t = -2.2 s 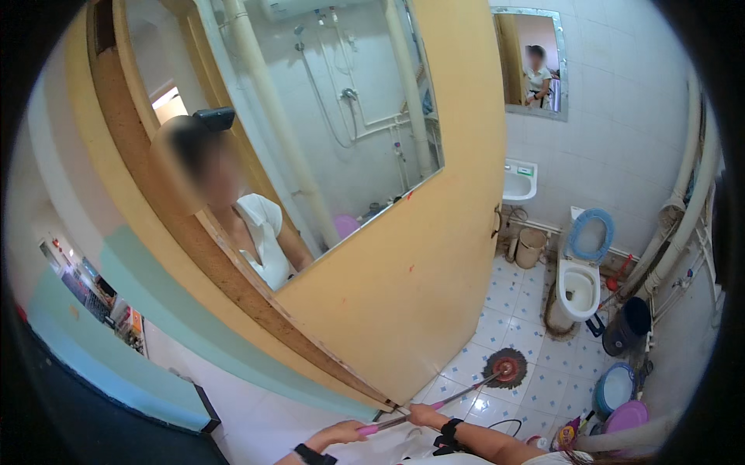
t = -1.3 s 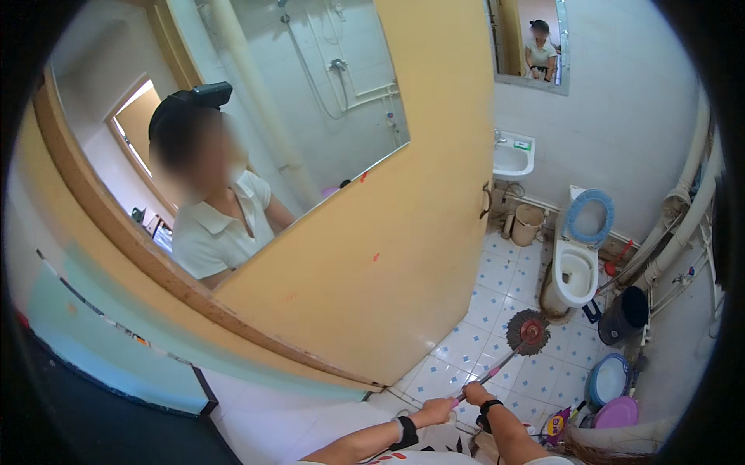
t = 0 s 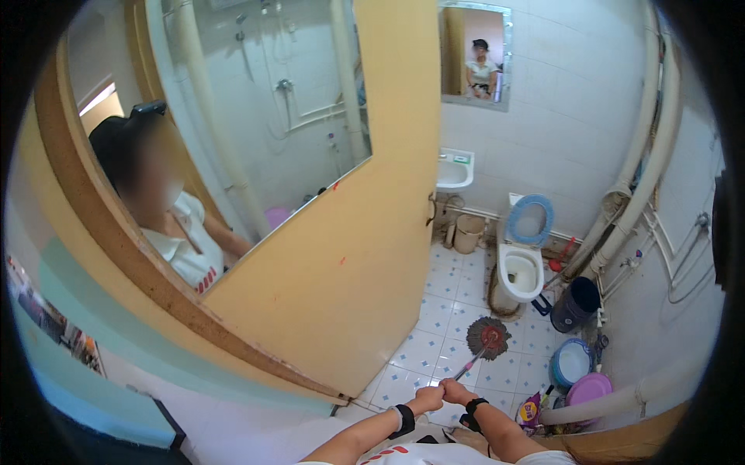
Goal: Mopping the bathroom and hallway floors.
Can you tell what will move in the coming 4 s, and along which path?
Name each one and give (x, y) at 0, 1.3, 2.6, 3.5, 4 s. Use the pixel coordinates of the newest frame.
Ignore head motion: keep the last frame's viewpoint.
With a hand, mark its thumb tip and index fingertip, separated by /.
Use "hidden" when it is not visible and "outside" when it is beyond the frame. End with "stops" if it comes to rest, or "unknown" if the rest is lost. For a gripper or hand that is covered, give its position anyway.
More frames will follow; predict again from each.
spin mop with pink handle and red-grey head: (489, 337) (508, 330) (499, 345) (437, 379) (460, 362)
left hand: (435, 402)/(438, 397) (450, 391)/(451, 387) (411, 394)/(416, 386) (294, 445)/(299, 430) (377, 404)/(374, 400)
right hand: (438, 396)/(438, 392) (449, 386)/(451, 383) (413, 389)/(415, 385) (310, 441)/(311, 438) (377, 405)/(377, 402)

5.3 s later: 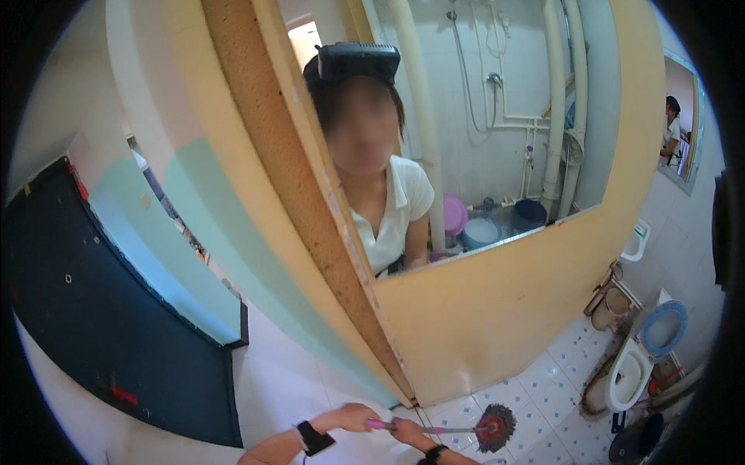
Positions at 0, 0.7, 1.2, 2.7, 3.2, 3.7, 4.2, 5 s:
spin mop with pink handle and red-grey head: (494, 428) (560, 437) (511, 439) (503, 441) (525, 462) outside (498, 462) outside
left hand: (362, 430)/(372, 421) (496, 455)/(488, 457) (350, 433)/(357, 427) (353, 431)/(354, 424) (467, 433)/(462, 428) (454, 458)/(457, 454) (351, 416)/(359, 411) outside/(474, 459)
right hand: (382, 428)/(383, 424) (496, 456)/(494, 454) (374, 447)/(376, 444) (375, 445)/(381, 445) (465, 441)/(465, 439) (460, 462)/(468, 459) (369, 431)/(376, 430) outside/(479, 464)

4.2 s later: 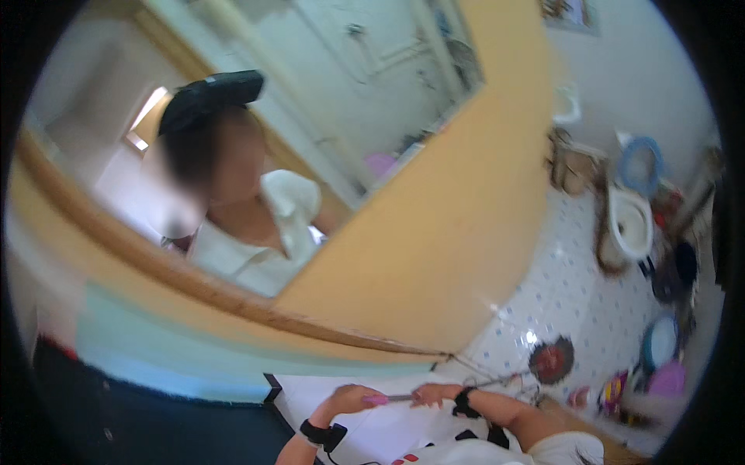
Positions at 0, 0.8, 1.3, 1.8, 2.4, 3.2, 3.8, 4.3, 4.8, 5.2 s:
spin mop with pink handle and red-grey head: (549, 362) (627, 333) (550, 334) (539, 289) (589, 192) (555, 175) (540, 141) (534, 197) (517, 171) (513, 136)
left hand: (383, 404)/(388, 396) (520, 383)/(525, 371) (374, 419)/(375, 408) (431, 383)/(427, 385) (544, 268)/(543, 272) (545, 235)/(546, 249) (565, 204)/(568, 210) (615, 302)/(617, 305) (583, 247)/(583, 251) (555, 190)/(557, 198)
right hand: (414, 405)/(421, 400) (536, 374)/(537, 370) (416, 406)/(418, 405) (455, 367)/(453, 366) (539, 264)/(537, 264) (536, 256)/(534, 256) (555, 211)/(553, 210) (588, 293)/(585, 296) (561, 254)/(559, 254) (546, 197)/(544, 196)

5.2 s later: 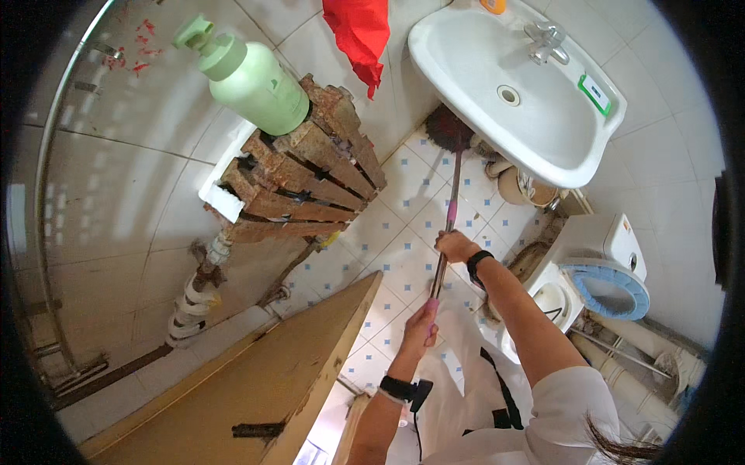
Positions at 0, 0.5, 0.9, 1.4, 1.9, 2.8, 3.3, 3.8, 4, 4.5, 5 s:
spin mop with pink handle and red-grey head: (452, 128) (459, 209) (418, 335) (477, 311) (543, 265) (433, 359) (530, 283) (490, 322) (436, 354) (405, 338) (418, 264)
left hand: (432, 312)/(435, 309) (388, 422)/(393, 422) outside (373, 453)/(371, 445) (459, 402)/(455, 394) outside (434, 426)/(431, 418) outside/(371, 461) outside outside (414, 424)/(409, 413)
right hand: (442, 258)/(441, 255) (411, 366)/(413, 361) (346, 444)/(347, 437) (401, 402)/(400, 398) (481, 349)/(478, 345) (356, 454)/(355, 450) (455, 371)/(453, 367) (401, 416)/(400, 411) (372, 454)/(371, 449) (393, 436)/(390, 433) (410, 364)/(410, 360)

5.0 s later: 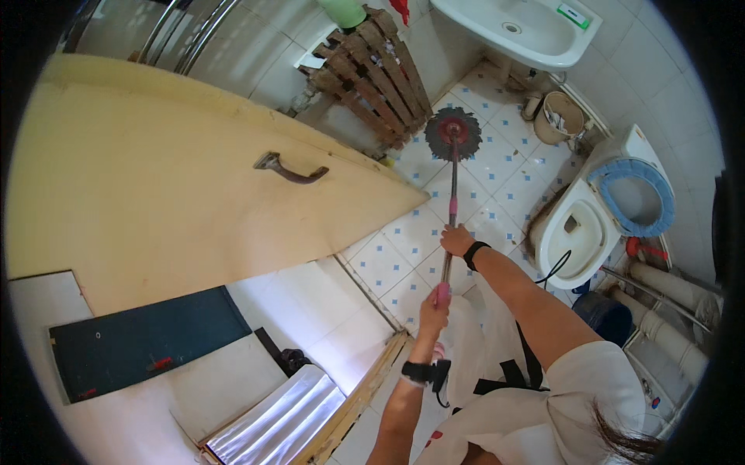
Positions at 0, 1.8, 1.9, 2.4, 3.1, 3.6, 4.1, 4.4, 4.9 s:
spin mop with pink handle and red-grey head: (453, 133) (404, 184) (405, 189) (345, 275) (414, 211) (509, 174) (424, 258) (419, 264) (546, 184)
left hand: (448, 297)/(444, 287) (421, 344)/(421, 334) (409, 362)/(409, 351) (385, 441)/(384, 434) (386, 400)/(381, 380) (449, 343)/(447, 321) (341, 454)/(335, 439) (312, 439)/(309, 422) (420, 329)/(426, 308)
right hand: (449, 249)/(449, 246) (430, 272)/(429, 271) (427, 287)/(426, 285) (389, 373)/(388, 371) (414, 318)/(411, 315) (485, 274)/(482, 270) (375, 381)/(373, 379) (353, 371)/(352, 368) (467, 275)/(467, 267)

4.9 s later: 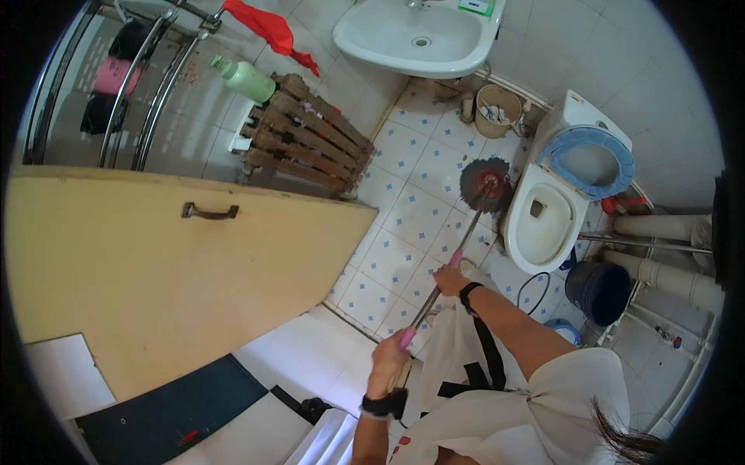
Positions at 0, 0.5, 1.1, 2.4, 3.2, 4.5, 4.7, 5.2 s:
spin mop with pink handle and red-grey head: (488, 185) (466, 212) (344, 311) (356, 294) (444, 258) (422, 288) (458, 272) (443, 258)
left hand: (399, 356)/(401, 337) (358, 362)/(357, 346) (284, 410)/(282, 407) (246, 378)/(246, 372) (380, 322)/(382, 317) (313, 342)/(315, 331) (360, 324)/(362, 317) (317, 342)/(321, 330)
right hand: (438, 293)/(436, 285) (410, 299)/(408, 296) (306, 393)/(305, 386) (283, 362)/(280, 357) (386, 312)/(391, 304) (319, 333)/(316, 327) (364, 311)/(365, 305) (329, 331)/(332, 327)

